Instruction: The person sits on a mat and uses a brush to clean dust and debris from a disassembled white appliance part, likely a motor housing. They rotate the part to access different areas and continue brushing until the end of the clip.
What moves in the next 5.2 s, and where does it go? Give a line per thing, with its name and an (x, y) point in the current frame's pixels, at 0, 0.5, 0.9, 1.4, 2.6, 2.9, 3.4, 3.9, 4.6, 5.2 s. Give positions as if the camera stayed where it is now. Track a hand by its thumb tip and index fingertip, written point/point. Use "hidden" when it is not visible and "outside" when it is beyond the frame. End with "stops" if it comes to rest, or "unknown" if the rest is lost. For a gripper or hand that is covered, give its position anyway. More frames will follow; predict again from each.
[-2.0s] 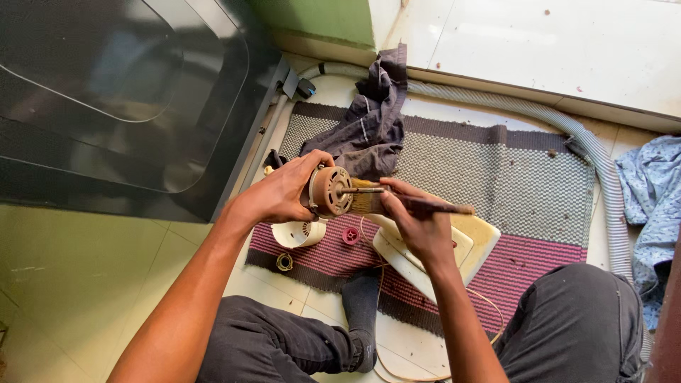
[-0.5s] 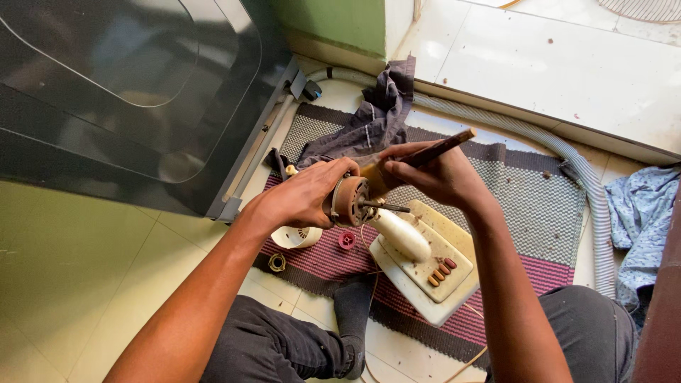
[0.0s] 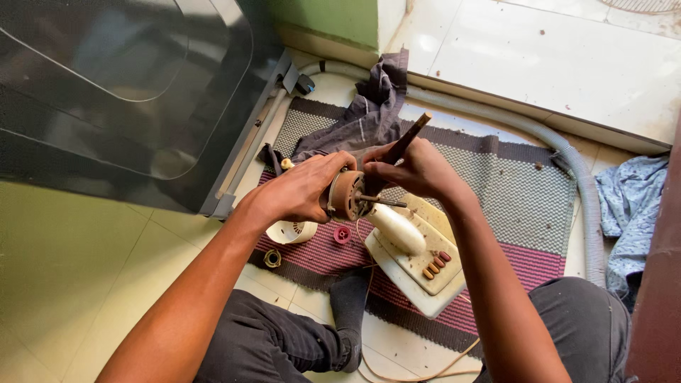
cream table fan body with exposed motor: (392, 226) (389, 232) (393, 223) (393, 221) (404, 215) (402, 214) (404, 208) (402, 205) (422, 185) (426, 177)
paintbrush with dark wooden handle: (392, 155) (424, 223) (432, 179) (429, 236) (428, 219) (441, 230) (423, 212) (455, 232) (432, 236) (425, 207)
left hand: (328, 220)/(353, 168) (340, 216)/(351, 164) (334, 214)/(351, 160) (347, 216)/(351, 159) (353, 210)/(361, 152) (357, 210)/(363, 154) (354, 205)/(362, 149) (374, 197)/(358, 159) (418, 155)/(387, 138) (403, 135)/(372, 118)
right hand: (371, 171)/(366, 163) (413, 213)/(409, 202) (413, 174)/(416, 154) (410, 223)/(415, 207) (418, 217)/(416, 205) (429, 219)/(437, 209) (408, 206)/(411, 192) (440, 220)/(446, 206) (427, 223)/(438, 212) (414, 202)/(418, 188)

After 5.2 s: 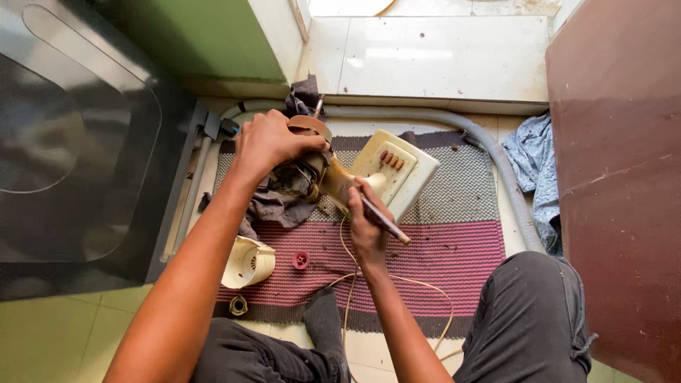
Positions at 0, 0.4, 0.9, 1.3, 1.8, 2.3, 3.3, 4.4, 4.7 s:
cream table fan body with exposed motor: (356, 176) (352, 169) (336, 176) (336, 175) (338, 158) (350, 174) (346, 164) (343, 161) (346, 156)
paintbrush with dark wooden handle: (365, 203) (362, 195) (370, 174) (365, 187) (381, 188) (391, 152) (372, 186) (365, 199) (372, 195)
left hand: (324, 144)/(294, 136) (308, 139)/(281, 136) (302, 140)/(276, 141) (301, 142)/(273, 146) (313, 115)/(297, 103) (329, 139)/(318, 122) (314, 125)/(303, 120) (316, 117)/(305, 116) (309, 107)/(296, 115)
right hand: (354, 201)/(355, 188) (355, 193)/(357, 181) (358, 171)/(360, 159) (357, 181)/(358, 168) (372, 179)/(372, 169) (375, 142)/(376, 133) (357, 180)/(355, 172) (349, 190)/(346, 180) (362, 181)/(362, 169)

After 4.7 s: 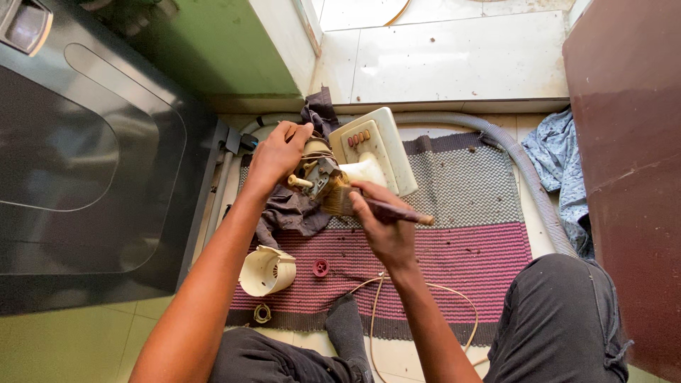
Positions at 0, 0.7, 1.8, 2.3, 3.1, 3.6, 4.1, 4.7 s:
cream table fan body with exposed motor: (349, 170) (342, 158) (343, 159) (342, 160) (342, 154) (340, 159) (342, 155) (346, 167)
paintbrush with dark wooden handle: (375, 207) (374, 199) (354, 215) (363, 202) (351, 191) (344, 199) (372, 184) (389, 172)
left hand: (308, 126)/(298, 133) (294, 125)/(289, 138) (286, 125)/(287, 143) (286, 128)/(286, 141) (286, 132)/(285, 143) (288, 136)/(283, 144) (293, 136)/(288, 142) (306, 144)/(298, 141)
right hand: (363, 195)/(363, 182) (369, 185)/(373, 172) (341, 204)/(337, 192) (346, 193)/(341, 180) (339, 195)/(331, 177) (332, 205)/(324, 186) (357, 194)/(347, 174) (367, 182)/(357, 166)

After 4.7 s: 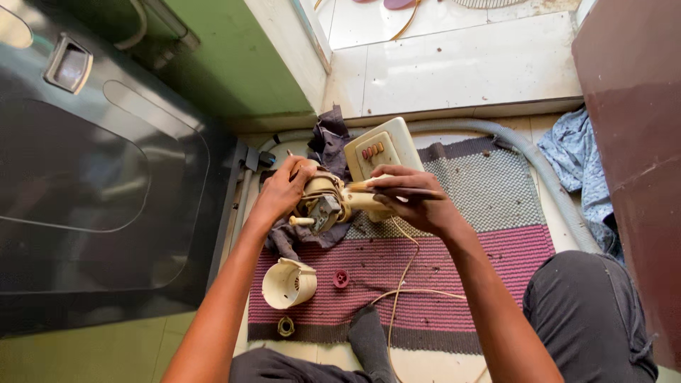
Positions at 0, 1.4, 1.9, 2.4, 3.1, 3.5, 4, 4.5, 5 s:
cream table fan body with exposed motor: (351, 187) (363, 180) (368, 178) (369, 202) (372, 245) (370, 239) (382, 243) (378, 240) (377, 240)
paintbrush with dark wooden handle: (392, 194) (415, 194) (410, 254) (474, 238) (413, 244) (392, 248) (361, 256) (358, 240) (358, 236)
left hand: (311, 167)/(304, 164) (322, 221)/(320, 159) (345, 205)/(354, 148) (350, 210)/(330, 155) (332, 222)/(329, 188) (324, 216)/(322, 183) (321, 218)/(320, 188) (315, 218)/(313, 193) (317, 215)/(314, 186)
right hand: (371, 204)/(360, 189) (399, 192)/(395, 180) (396, 233)/(395, 220) (465, 225)/(466, 210) (390, 239)/(389, 220) (380, 238)/(378, 221) (351, 240)/(351, 221) (350, 233)/(348, 214) (349, 228)/(347, 209)

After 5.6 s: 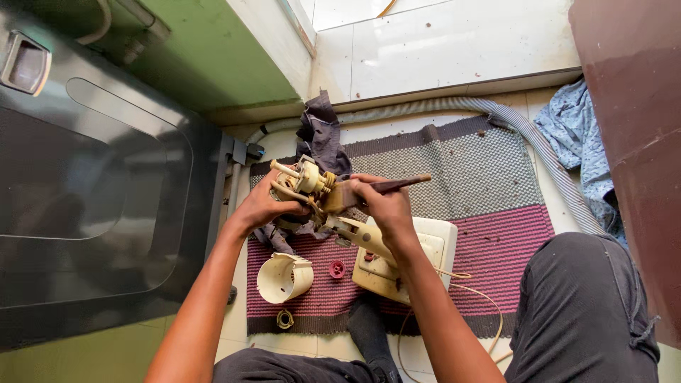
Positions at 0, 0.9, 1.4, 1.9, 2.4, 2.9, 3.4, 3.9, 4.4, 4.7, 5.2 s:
cream table fan body with exposed motor: (356, 231) (370, 217) (346, 247) (345, 249) (350, 251) (344, 245) (347, 248) (347, 250) (353, 247) (365, 260) (369, 258)
paintbrush with dark wooden handle: (370, 189) (362, 235) (361, 223) (360, 223) (351, 238) (372, 219) (364, 207) (358, 227) (381, 176) (409, 176) (390, 192)
left hand: (303, 212)/(297, 172) (305, 199)/(298, 172) (278, 227)/(279, 182) (278, 231)/(281, 184) (282, 231)/(285, 184) (276, 227)/(284, 184) (286, 234)/(294, 186) (287, 222)/(293, 181) (296, 236)/(307, 184) (323, 262)/(354, 215) (323, 264)/(353, 216)
right hand: (358, 187)/(354, 180) (351, 224)/(355, 209) (365, 214)/(357, 203) (364, 211)/(353, 212) (348, 230)/(337, 231) (368, 218)/(367, 204) (361, 202)/(353, 197) (363, 215)/(355, 207) (378, 178)/(373, 168) (405, 167)/(400, 175) (381, 185)/(379, 193)

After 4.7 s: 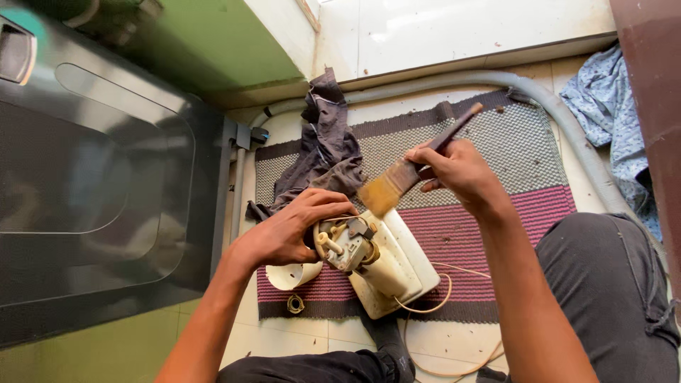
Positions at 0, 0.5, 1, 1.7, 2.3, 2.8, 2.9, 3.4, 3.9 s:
cream table fan body with exposed motor: (368, 259) (373, 256) (368, 254) (368, 257) (369, 261) (376, 257) (381, 244) (390, 209) (387, 208)
paintbrush with dark wooden handle: (417, 163) (396, 181) (375, 183) (403, 207) (423, 196) (463, 218) (458, 226) (384, 267) (402, 256)
left hand: (324, 261)/(355, 209) (324, 263)/(354, 211) (318, 260)/(352, 208) (322, 258)/(354, 208) (326, 263)/(356, 208) (341, 247)/(350, 189) (350, 231)/(345, 176) (371, 194)/(339, 169) (357, 187)/(326, 162)
right hand: (412, 153)/(407, 162) (386, 173)/(385, 182) (368, 185)/(368, 191) (390, 201)/(389, 205) (403, 197)/(405, 200) (451, 211)/(447, 201) (446, 225)/(441, 211) (371, 255)/(373, 240) (389, 249)/(396, 223)

